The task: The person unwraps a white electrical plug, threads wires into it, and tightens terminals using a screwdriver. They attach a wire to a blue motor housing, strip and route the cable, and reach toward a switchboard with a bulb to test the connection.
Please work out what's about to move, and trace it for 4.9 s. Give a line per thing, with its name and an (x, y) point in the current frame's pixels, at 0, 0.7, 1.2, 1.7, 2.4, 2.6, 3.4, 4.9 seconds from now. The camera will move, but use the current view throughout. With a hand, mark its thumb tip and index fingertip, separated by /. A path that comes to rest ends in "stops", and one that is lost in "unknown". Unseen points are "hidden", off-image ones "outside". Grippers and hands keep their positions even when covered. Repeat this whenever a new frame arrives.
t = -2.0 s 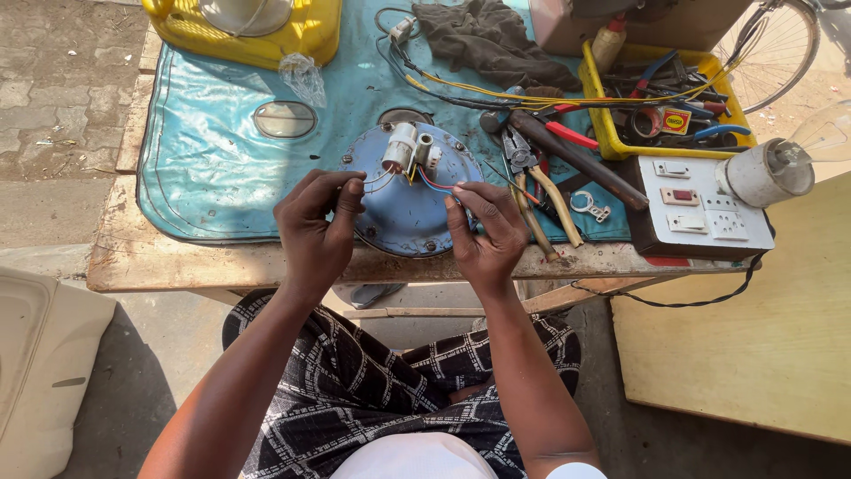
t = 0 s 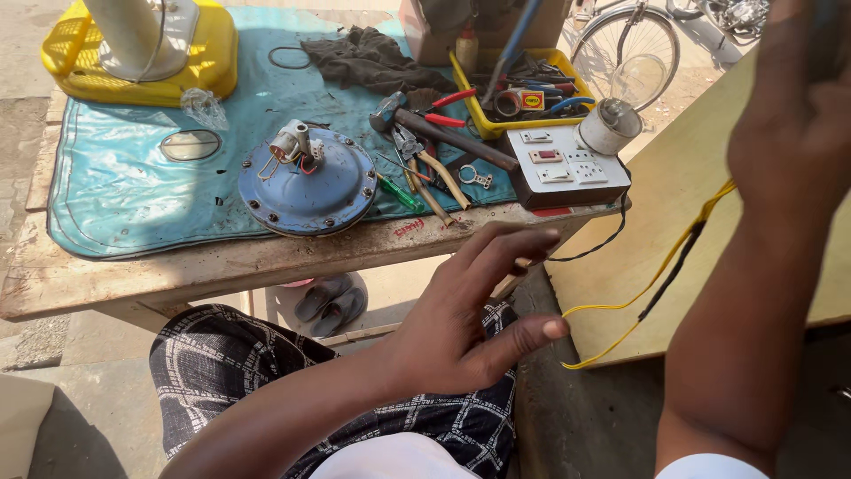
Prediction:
yellow and black test cable with white plug and blue leads: (681, 250) (431, 316) (488, 266) (444, 294) (472, 286) (466, 285) stops
left hand: (553, 327)/(537, 239) (424, 262)/(432, 263) (313, 309)/(314, 276) (308, 322)/(312, 298) (336, 324)/(342, 313) (328, 321)/(335, 308) (317, 299)/(323, 286) (276, 264)/(280, 248)
right hand: (726, 47)/(733, 17) (463, 266)/(472, 242) (636, 166)/(645, 171) (606, 165)/(622, 161) (338, 349)/(341, 326) (362, 324)/(364, 315) (386, 283)/(385, 275) (387, 283)/(385, 275)

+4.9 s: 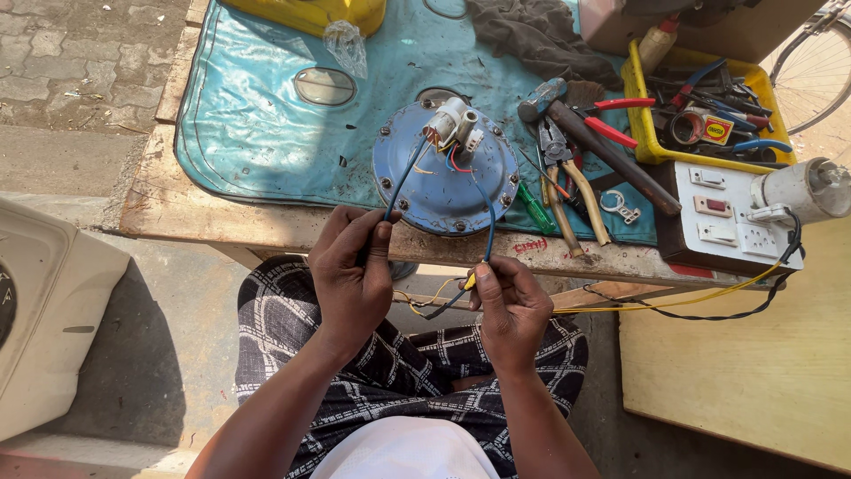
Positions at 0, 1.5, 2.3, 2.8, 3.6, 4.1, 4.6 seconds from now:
yellow and black test cable with white plug and blue leads: (585, 309) (594, 308) (609, 306) (611, 312) (579, 314) (438, 340) (522, 96)
left hand: (386, 225)/(395, 210) (395, 226)/(403, 212) (391, 248)/(405, 240) (409, 301)/(422, 302) (507, 316)/(523, 314) (260, 217)/(311, 251) outside
right hand: (483, 272)/(482, 261) (506, 247)/(503, 241) (523, 243)/(524, 231) (485, 310)/(495, 294) (683, 294)/(671, 290) (504, 369)/(508, 358) (712, 139)/(755, 138)

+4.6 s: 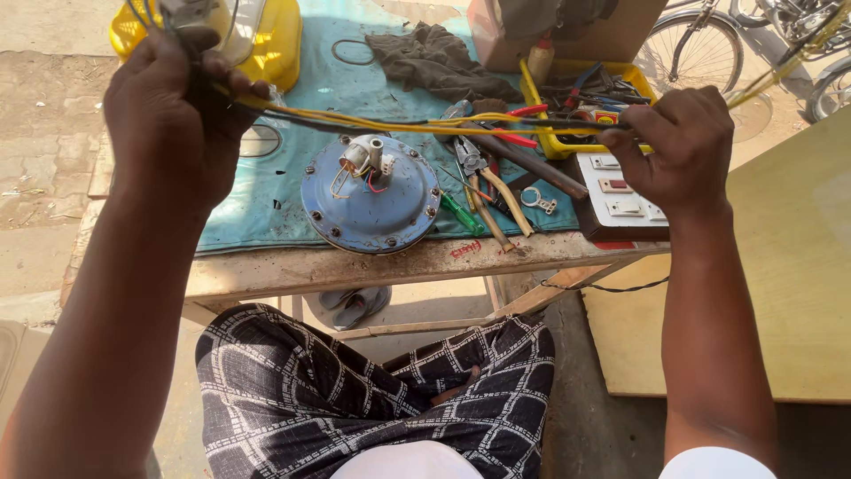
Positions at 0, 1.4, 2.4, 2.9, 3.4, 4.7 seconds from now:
yellow and black test cable with white plug and blue leads: (425, 126) (457, 141) stops
white cylindrical capacitor with wires: (355, 156) (348, 169) (427, 282) (477, 354) (610, 318) hidden
left hand: (159, 33)/(205, 43) (364, 182)/(358, 199) (406, 288)/(418, 286) (449, 317)/(442, 318) (381, 306)/(385, 309) (366, 366)/(358, 377)
right hand: (596, 136)/(629, 130) (438, 224)/(439, 212) (422, 322)/(430, 314) (472, 335)/(469, 330) (611, 290)/(611, 287) (675, 216)/(682, 218)

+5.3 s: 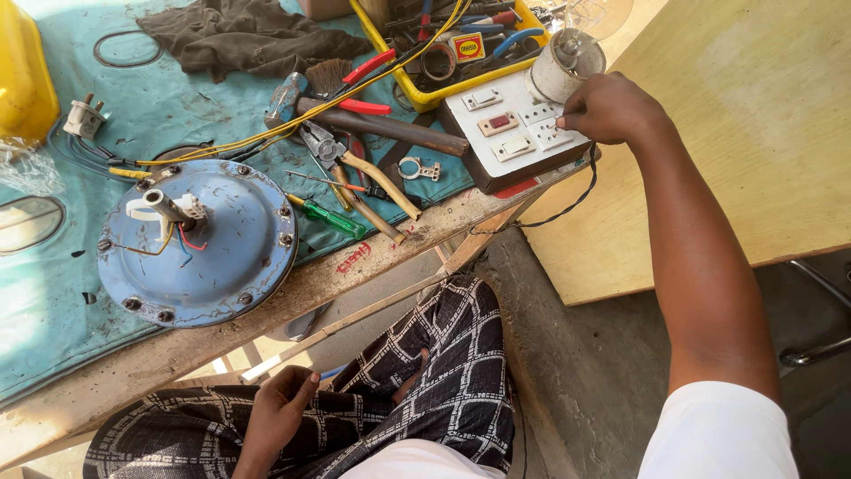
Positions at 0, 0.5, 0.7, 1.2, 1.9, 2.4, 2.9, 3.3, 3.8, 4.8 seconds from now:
left hand: (317, 375)/(316, 386) (320, 375)/(318, 386) (320, 376)/(318, 387) (320, 375)/(318, 384) (324, 377)/(320, 387) (329, 379)/(324, 389) (334, 383)/(328, 393) (331, 382)/(329, 390) stops
right hand: (561, 124)/(564, 117) (562, 123)/(567, 120) (568, 112)/(579, 109) (556, 125)/(569, 121) (563, 91)/(577, 86) (489, 43)/(492, 39) (493, 55)/(492, 53) (508, 44)/(514, 44) (571, 103)/(583, 103) (570, 125)/(582, 127)

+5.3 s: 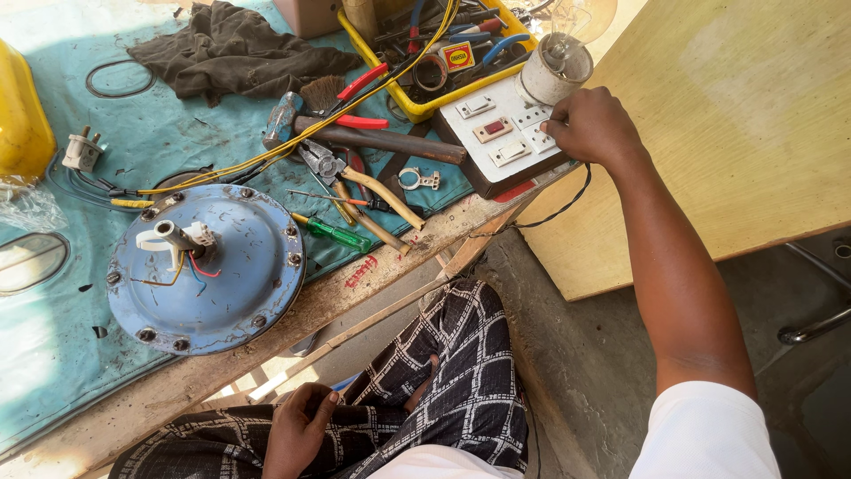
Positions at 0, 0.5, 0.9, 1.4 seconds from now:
right hand: (545, 129)/(558, 127) (544, 127)/(555, 126) (499, 64)/(503, 62) (477, 58)/(475, 57)

